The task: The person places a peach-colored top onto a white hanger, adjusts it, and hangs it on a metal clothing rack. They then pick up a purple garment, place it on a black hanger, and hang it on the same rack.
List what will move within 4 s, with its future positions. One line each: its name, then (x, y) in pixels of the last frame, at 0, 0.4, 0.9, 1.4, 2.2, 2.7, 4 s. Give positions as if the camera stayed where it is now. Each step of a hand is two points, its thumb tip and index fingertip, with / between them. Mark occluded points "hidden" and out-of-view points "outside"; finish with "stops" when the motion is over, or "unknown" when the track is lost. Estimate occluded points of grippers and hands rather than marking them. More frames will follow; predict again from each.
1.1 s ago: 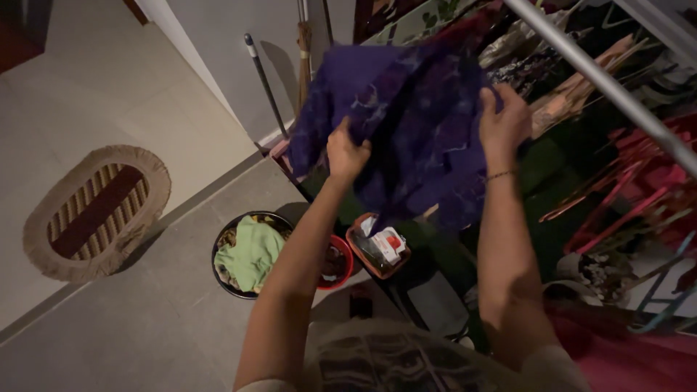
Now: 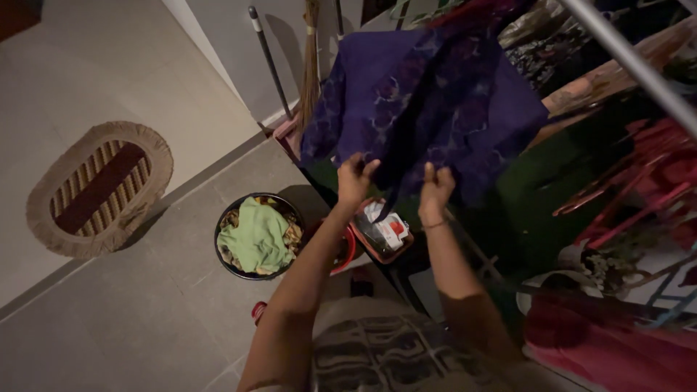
left hand: (378, 161)/(369, 164) (395, 174)/(385, 180) (398, 181)/(389, 184) (393, 177)/(391, 180) (395, 170)/(387, 175) (400, 172)/(392, 174) (399, 177)/(390, 180)
right hand: (430, 165)/(438, 166) (407, 177)/(408, 175) (410, 182)/(411, 187) (403, 182)/(406, 181) (409, 180)/(409, 176) (412, 182)/(413, 178) (405, 201)/(409, 182)

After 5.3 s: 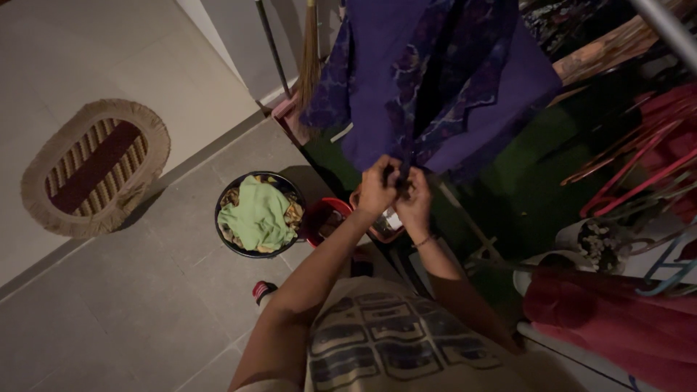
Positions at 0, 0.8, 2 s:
right hand: (397, 191)/(405, 170) (410, 177)/(411, 170) (414, 182)/(416, 178)

